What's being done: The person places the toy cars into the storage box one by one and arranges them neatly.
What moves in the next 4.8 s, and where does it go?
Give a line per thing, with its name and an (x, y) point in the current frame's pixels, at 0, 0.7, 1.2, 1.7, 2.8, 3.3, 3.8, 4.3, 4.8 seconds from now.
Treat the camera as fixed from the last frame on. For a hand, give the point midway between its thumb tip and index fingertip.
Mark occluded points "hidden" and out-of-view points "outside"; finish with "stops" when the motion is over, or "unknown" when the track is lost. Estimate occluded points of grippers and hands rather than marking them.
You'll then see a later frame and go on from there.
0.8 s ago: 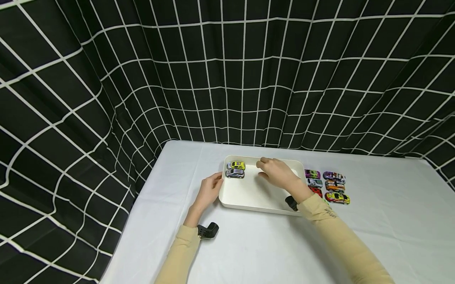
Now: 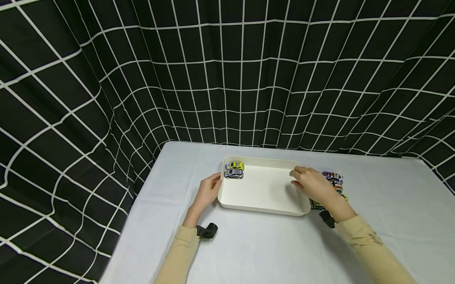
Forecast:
yellow and red toy car: (336, 197) (336, 197) (336, 197) (335, 197) (335, 197) (334, 192) (327, 187) (313, 182) (301, 181)
right hand: (296, 180) (328, 193) (341, 197) (342, 199) (344, 199) (343, 194) (334, 190) (321, 185) (308, 182)

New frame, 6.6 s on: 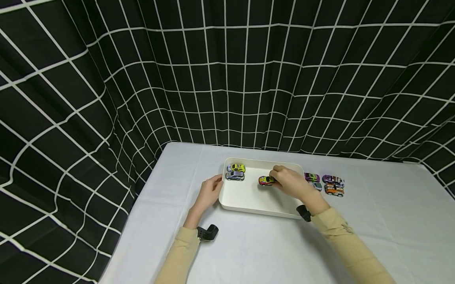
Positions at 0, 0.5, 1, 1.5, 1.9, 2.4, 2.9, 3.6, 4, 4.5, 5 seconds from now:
yellow and red toy car: (268, 181) (262, 181) (256, 182) (249, 183) (245, 184) (241, 183) (238, 183) stops
right hand: (277, 183) (272, 182) (265, 183) (258, 185) (253, 185) (249, 184) (245, 184) (243, 184) (241, 185) (239, 184) (246, 181)

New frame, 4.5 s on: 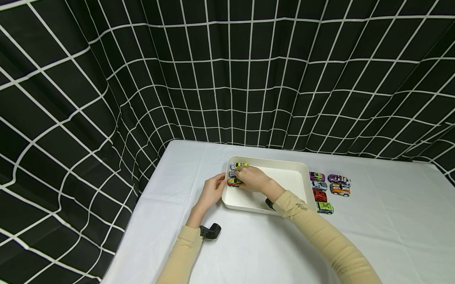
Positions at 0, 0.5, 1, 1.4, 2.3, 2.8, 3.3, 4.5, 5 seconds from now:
right hand: (243, 183) (249, 181) (273, 179) (297, 177) (338, 190) (346, 189) stops

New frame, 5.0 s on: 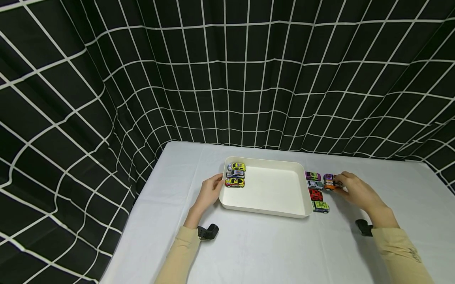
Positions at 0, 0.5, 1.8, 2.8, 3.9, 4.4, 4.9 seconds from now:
orange and white toy car: (333, 185) (329, 183) (307, 179) hidden (266, 182) (256, 185) (249, 189)
right hand: (340, 187) (335, 185) (313, 182) unknown

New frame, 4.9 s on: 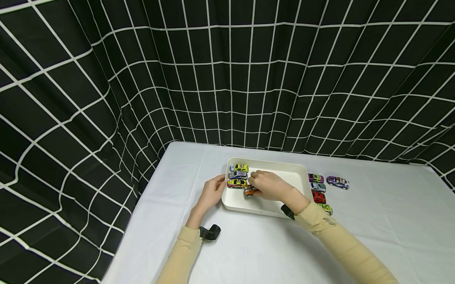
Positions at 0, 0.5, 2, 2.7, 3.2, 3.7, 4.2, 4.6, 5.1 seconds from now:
orange and white toy car: (252, 190) (246, 191) (235, 192) stops
right hand: (258, 191) (252, 191) (239, 192) (237, 193) (242, 189) (265, 186) (291, 185) (311, 181) (334, 181)

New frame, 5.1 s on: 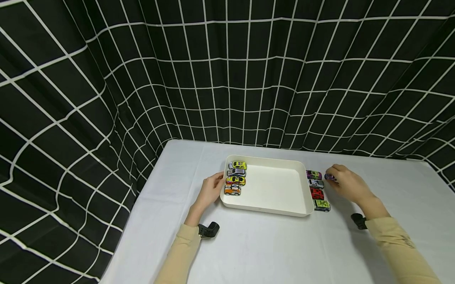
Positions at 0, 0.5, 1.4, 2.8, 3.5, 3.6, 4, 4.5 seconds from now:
purple and white toy car: (332, 177) (335, 178) (335, 178) (333, 175) (320, 172) (317, 172) (307, 174) (295, 180)
right hand: (332, 178) (341, 176) (340, 179) (339, 177) (326, 174) (324, 174) (313, 176) (301, 181)

